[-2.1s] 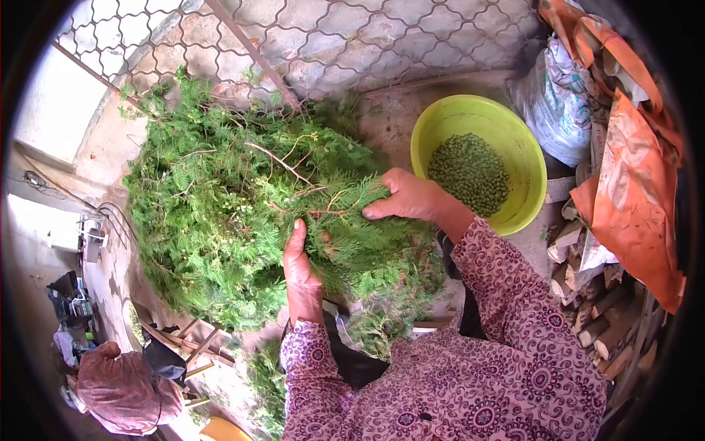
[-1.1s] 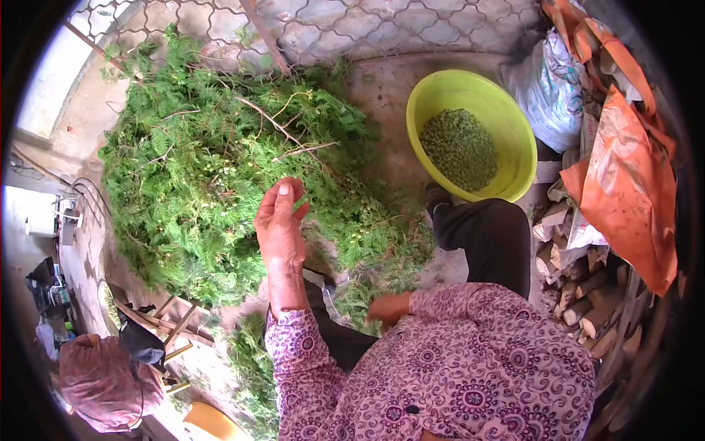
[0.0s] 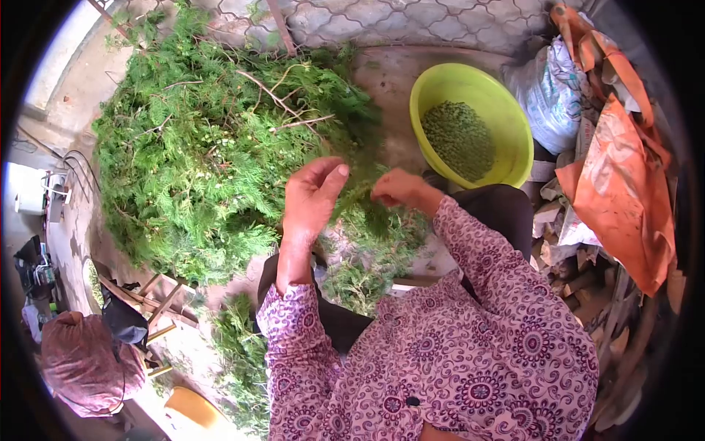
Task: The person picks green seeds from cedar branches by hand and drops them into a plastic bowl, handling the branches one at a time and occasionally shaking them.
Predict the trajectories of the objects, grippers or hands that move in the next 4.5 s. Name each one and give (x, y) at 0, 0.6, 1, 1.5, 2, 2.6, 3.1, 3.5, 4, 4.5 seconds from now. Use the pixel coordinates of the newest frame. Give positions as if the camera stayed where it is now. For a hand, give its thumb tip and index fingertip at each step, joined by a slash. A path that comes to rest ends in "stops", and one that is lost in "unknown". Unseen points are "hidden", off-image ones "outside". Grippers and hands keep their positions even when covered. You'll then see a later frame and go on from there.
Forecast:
cedar branch with thin pale stem: (366, 201) (360, 185) (347, 140) (310, 133) (337, 124) (346, 119) (329, 129) (344, 134) (352, 137) (336, 147)
left hand: (344, 169)/(343, 164) (335, 168)/(329, 159) (351, 180)/(333, 144) (293, 135)/(297, 140) (326, 133)/(329, 135) (299, 118)/(326, 109) (311, 122)/(320, 124) (347, 130)/(346, 128) (362, 141)/(362, 140) (319, 134)/(314, 128)
right hand: (375, 193)/(378, 201) (388, 160)/(384, 171) (364, 172)/(365, 181) (397, 96)/(389, 109) (398, 117)/(378, 89) (390, 123)/(382, 99) (376, 138)/(375, 100) (370, 142)/(368, 125) (380, 154)/(383, 152) (371, 142)/(371, 153)

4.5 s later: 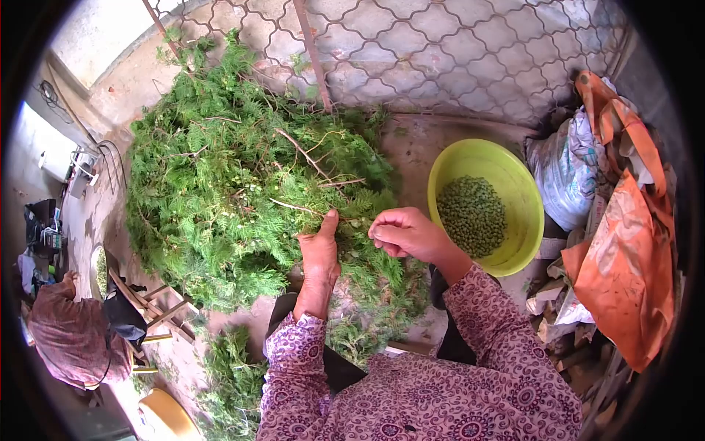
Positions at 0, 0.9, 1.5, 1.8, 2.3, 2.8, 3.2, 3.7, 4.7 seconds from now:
cedar branch with thin pale stem: (347, 226) (350, 229) (358, 228) (356, 229) (352, 202) (344, 202) (385, 177) (394, 223) (339, 212)
left hand: (334, 212)/(331, 205) (351, 219)/(349, 215) (347, 217)/(343, 211) (347, 223)/(344, 214) (310, 212)/(324, 211) (315, 206)/(333, 199) (379, 240)/(382, 213) (326, 214)/(371, 239) (350, 237)/(346, 225)
right hand: (376, 231)/(375, 239) (366, 242)/(367, 239) (374, 226)/(378, 216) (372, 229)/(373, 220) (433, 184)/(440, 180) (389, 216)/(388, 218) (396, 189)/(394, 183) (393, 201)/(389, 201) (396, 213)/(394, 202)

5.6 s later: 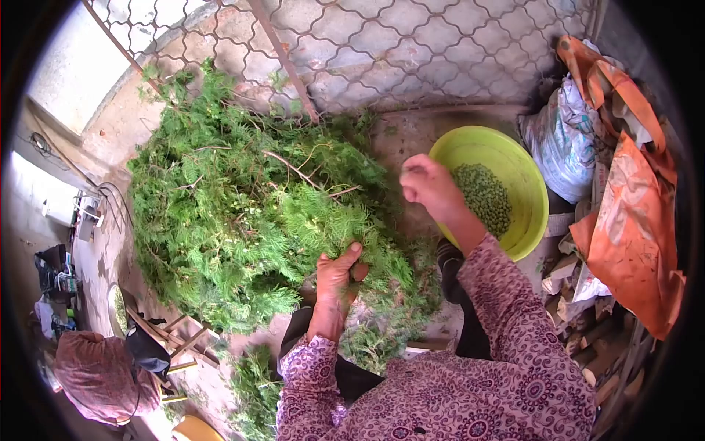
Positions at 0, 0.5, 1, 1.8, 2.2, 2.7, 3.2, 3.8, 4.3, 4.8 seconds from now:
cedar branch with thin pale stem: (336, 229) (330, 230) (336, 230) (352, 226) (354, 212) (356, 206) (353, 211) (361, 218) (350, 216) (359, 220)
left hand: (360, 245)/(354, 242) (347, 246)/(340, 238) (357, 245)/(350, 238) (370, 247)/(362, 238) (387, 254)/(376, 236) (376, 239)/(379, 240) (367, 244)/(371, 243) (363, 242)/(362, 234) (358, 244)/(353, 233) (366, 248)/(363, 239)
right hand: (404, 177)/(403, 171) (374, 220)/(366, 220) (370, 239)/(363, 230) (394, 205)/(394, 199) (485, 155)/(487, 143) (382, 226)/(386, 216) (378, 237)/(381, 226) (414, 197)/(408, 194) (380, 234)/(373, 237) (385, 226)/(381, 221)

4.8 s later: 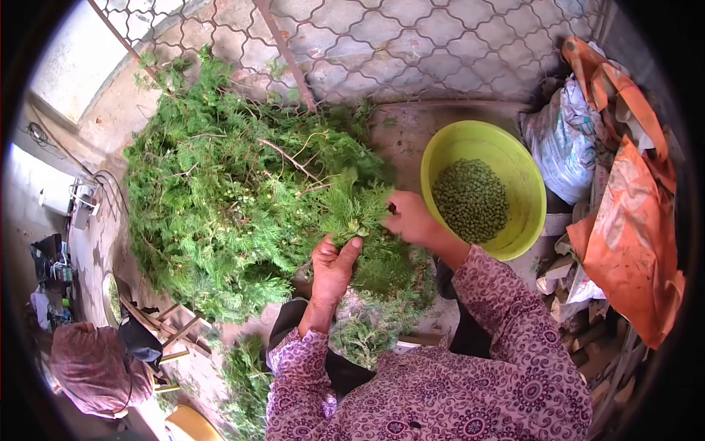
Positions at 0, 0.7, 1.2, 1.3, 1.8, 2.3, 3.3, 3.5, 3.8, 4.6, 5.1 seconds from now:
cedar branch with thin pale stem: (352, 212) (359, 223) (342, 218) (340, 217) (338, 219) (192, 327) hidden hidden hidden hidden hidden
left hand: (358, 241)/(356, 231) (358, 253)/(354, 246) (348, 236)/(346, 230) (341, 233)/(340, 230) (334, 231)/(335, 233) (184, 338)/(192, 341) (291, 290)/(277, 273) (309, 294)/(301, 277) (315, 288)/(308, 269) (321, 287)/(315, 268) (323, 287)/(316, 277)
right hand: (379, 219)/(375, 214) (371, 233)/(365, 228) (384, 214)/(382, 215) (385, 210)/(384, 211) (464, 172)/(469, 157) (445, 212)/(449, 203) (419, 301)/(422, 295) (411, 304)/(411, 294) (404, 302)/(409, 286) (383, 268)/(388, 265) (389, 289)/(397, 291)

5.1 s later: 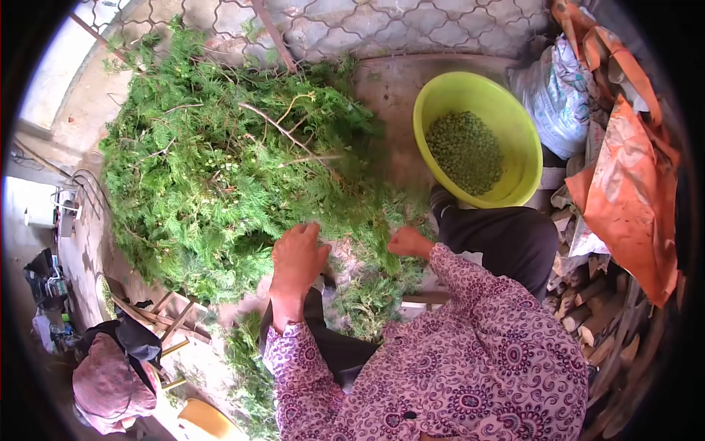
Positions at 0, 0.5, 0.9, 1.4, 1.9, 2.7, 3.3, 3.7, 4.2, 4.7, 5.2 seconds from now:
cedar branch with thick brown stem: (280, 165) (280, 165) (272, 172) (296, 176) (334, 186) (338, 211) (347, 200) (362, 189) (370, 185) (371, 184) (353, 190)
left hand: (325, 248)/(315, 237) (319, 252)/(305, 240) (315, 254)/(301, 243) (321, 249)/(308, 238) (345, 203)/(372, 207) (352, 200)/(353, 189) (369, 201)/(364, 180) (371, 189)/(363, 196) (386, 202)/(385, 201) (374, 196)/(371, 198) (345, 200)/(333, 197)
right hand: (391, 247)/(399, 248) (359, 214)/(364, 205) (322, 176)/(325, 158) (364, 181)/(378, 181) (416, 215)/(428, 217) (419, 223)/(416, 203) (378, 194)/(375, 188) (397, 195)/(389, 182) (409, 197)/(409, 186) (397, 200)/(395, 184) (423, 175)/(407, 168)

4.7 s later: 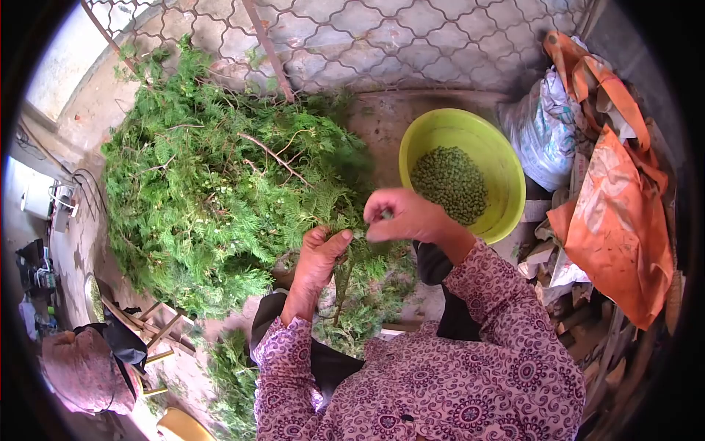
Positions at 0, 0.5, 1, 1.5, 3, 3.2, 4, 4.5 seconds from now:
cedar branch with thick brown stem: (342, 223) (328, 226) (331, 230) (340, 224) (330, 210) (327, 221) (303, 247) (354, 218)
left hand: (349, 231)/(346, 232) (322, 233)/(312, 229) (320, 225)/(304, 233) (348, 234)/(338, 245) (343, 233)/(343, 234) (316, 219)/(318, 218) (265, 217)/(287, 208) (239, 221)/(265, 213)
right hand: (367, 236)/(368, 221) (391, 215)/(377, 208) (355, 240)/(349, 238) (390, 223)/(391, 216) (442, 135)/(443, 126) (405, 174)/(407, 153) (343, 269)/(343, 259) (364, 254)/(365, 257)

